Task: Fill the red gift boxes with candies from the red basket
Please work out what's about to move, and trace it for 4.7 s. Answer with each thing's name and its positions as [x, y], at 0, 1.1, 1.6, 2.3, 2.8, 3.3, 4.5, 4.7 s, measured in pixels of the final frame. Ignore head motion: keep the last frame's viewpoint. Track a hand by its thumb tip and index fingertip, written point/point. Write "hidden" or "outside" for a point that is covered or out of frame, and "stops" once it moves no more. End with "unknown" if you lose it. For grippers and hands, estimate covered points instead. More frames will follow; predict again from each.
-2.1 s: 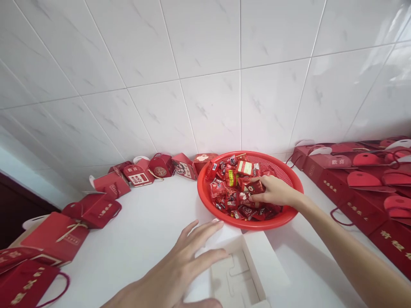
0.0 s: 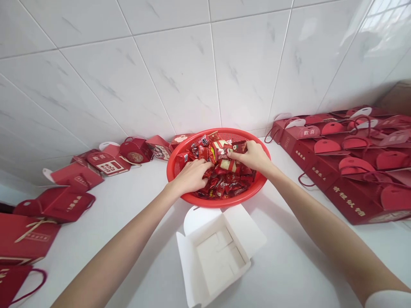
bunch of red candies with round emblems: [239, 149] hidden [245, 142] [252, 136] [250, 137] [237, 152] [228, 154] [227, 156]
red and gold candy packet: [231, 166] hidden [229, 153] [232, 143] [235, 147] hidden hidden hidden
left hand: [205, 178]/[213, 169] [219, 184]/[214, 178] [219, 172]/[212, 178] [214, 163]/[212, 173] [208, 167]/[218, 162] [210, 170]/[217, 173] [212, 170]/[216, 163] [214, 160]/[214, 157]

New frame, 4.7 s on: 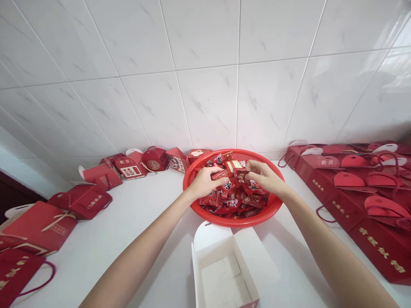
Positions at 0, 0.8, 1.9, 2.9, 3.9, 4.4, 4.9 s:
bunch of red candies with round emblems: [243, 176] [244, 174] [244, 170] [245, 168] [248, 166] stops
left hand: [229, 178]/[229, 175] [211, 170]/[217, 168] [217, 166]/[215, 157] [216, 157]/[216, 164] [215, 186]/[216, 181] [218, 189]/[220, 181] [221, 190]/[224, 183]
right hand: [246, 176]/[251, 175] [240, 171]/[248, 177] [247, 172]/[242, 168] [245, 171]/[243, 169] [247, 169]/[247, 165] stops

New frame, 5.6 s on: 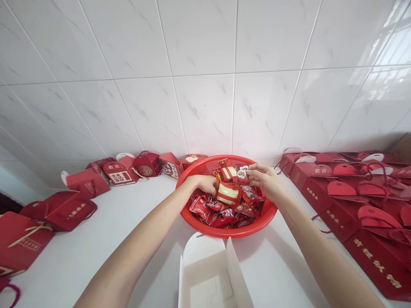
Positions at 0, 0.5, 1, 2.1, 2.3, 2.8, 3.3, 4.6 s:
left hand: [214, 199]/[216, 197] [221, 172]/[213, 172] [225, 172]/[219, 171] [228, 175]/[224, 171] [227, 173]/[223, 169] [227, 173]/[224, 169] [228, 173]/[224, 170] [204, 178]/[206, 180]

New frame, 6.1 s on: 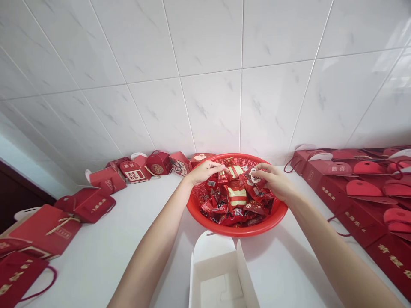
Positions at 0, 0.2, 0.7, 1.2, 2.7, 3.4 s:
left hand: [229, 168]/[230, 175] [229, 166]/[230, 174] [231, 168]/[231, 175] [231, 167]/[227, 177] [229, 180]/[233, 169] [228, 182]/[231, 178]

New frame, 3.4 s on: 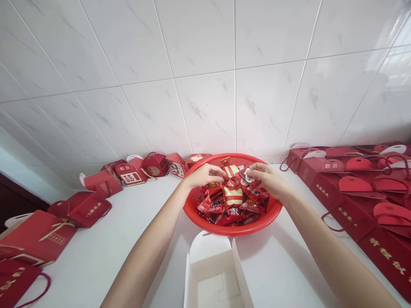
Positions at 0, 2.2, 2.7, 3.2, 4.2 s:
left hand: [224, 182]/[227, 178] [215, 191]/[222, 185] [223, 181]/[226, 172] [225, 171]/[226, 166] [219, 164]/[219, 159]

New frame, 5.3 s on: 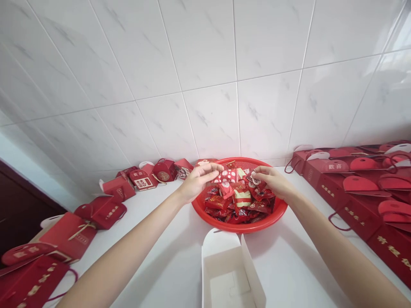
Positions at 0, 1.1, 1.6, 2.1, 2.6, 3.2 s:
red gift box with white interior: [229, 274] [229, 274] [233, 302] [231, 305] outside outside
bunch of red candies with round emblems: [256, 179] [218, 264] outside hidden hidden hidden
red candy with white dots: [227, 176] [185, 259] [188, 259] hidden hidden hidden
left hand: [222, 173]/[222, 171] [201, 256]/[209, 259] [204, 262]/[211, 258] [221, 300]/[231, 276] outside/[222, 274] outside
right hand: [249, 175]/[254, 177] [209, 237]/[210, 242] [243, 287]/[251, 294] outside [252, 289]/[258, 297] outside/[233, 295]

